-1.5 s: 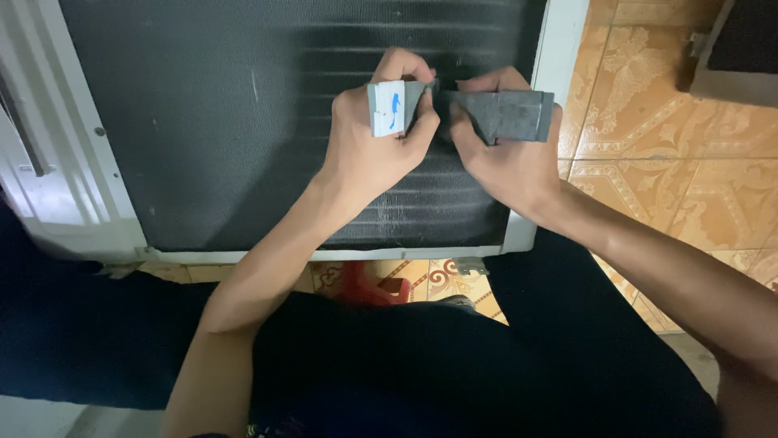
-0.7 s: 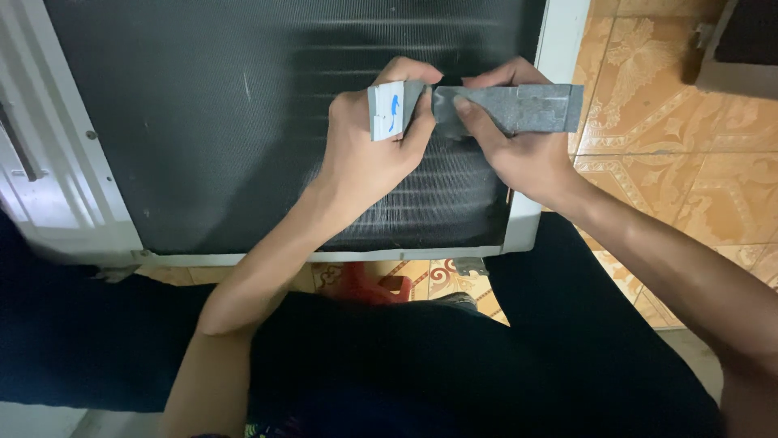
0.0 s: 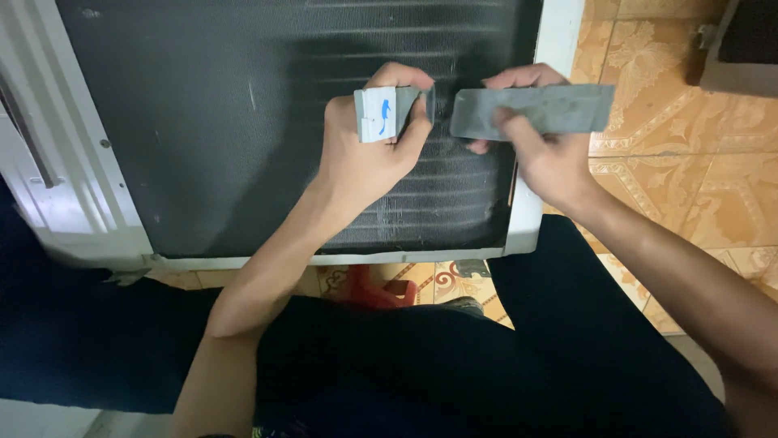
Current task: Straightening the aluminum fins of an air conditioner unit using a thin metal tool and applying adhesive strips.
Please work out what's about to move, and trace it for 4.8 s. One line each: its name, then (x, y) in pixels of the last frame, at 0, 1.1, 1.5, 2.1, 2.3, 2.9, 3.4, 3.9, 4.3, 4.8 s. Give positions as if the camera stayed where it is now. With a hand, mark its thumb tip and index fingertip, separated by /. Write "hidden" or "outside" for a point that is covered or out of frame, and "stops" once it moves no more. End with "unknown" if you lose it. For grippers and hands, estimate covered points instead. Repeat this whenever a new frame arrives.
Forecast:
plain gray metal blade: (531, 111) (509, 115) (507, 112) (499, 110) (502, 109) (519, 107) (515, 111) (510, 113) (510, 113) (485, 112)
right hand: (502, 118)/(498, 85) (479, 121)/(469, 91) (479, 117)/(469, 88) (475, 113)/(461, 87) (476, 112)/(460, 86) (497, 109)/(482, 81) (490, 115)/(474, 92) (485, 116)/(473, 93) (483, 115)/(470, 92) (472, 111)/(455, 89)

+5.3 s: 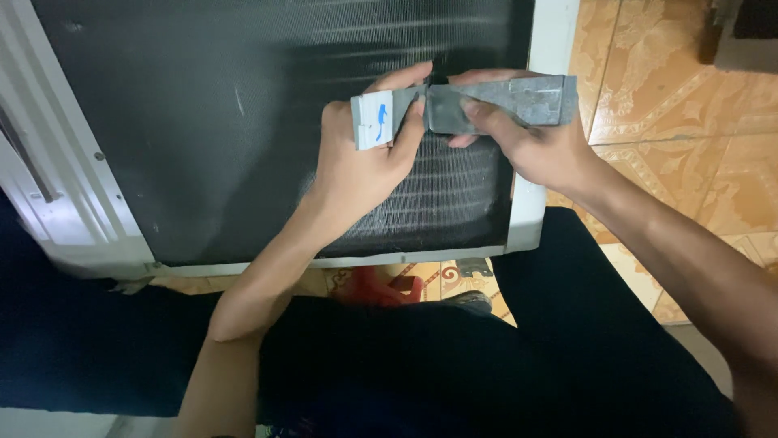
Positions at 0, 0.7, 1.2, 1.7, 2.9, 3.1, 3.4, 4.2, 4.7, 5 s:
metal blade with white taped handle and blue mark: (389, 116) (392, 115) (307, 80) (361, 100) (366, 105) (359, 104) (349, 141) (345, 115) (287, 100) (291, 106)
plain gray metal blade: (502, 103) (519, 99) (533, 97) (545, 71) (543, 70) (546, 68) (539, 70) (499, 141) (508, 146) (501, 189)
left hand: (416, 111)/(422, 64) (417, 108)/(414, 53) (356, 76)/(328, 30) (398, 97)/(398, 67) (404, 99)/(404, 75) (398, 92)/(395, 62) (383, 71)/(376, 46) (363, 71)/(351, 24) (283, 73)/(283, 51) (270, 63)/(308, 64)
right hand: (474, 110)/(458, 85) (489, 102)/(478, 80) (497, 102)/(490, 74) (513, 78)/(503, 65) (512, 74)/(500, 64) (513, 71)/(502, 57) (504, 76)/(502, 55) (468, 147)/(465, 118) (472, 152)/(465, 132) (483, 194)/(464, 186)

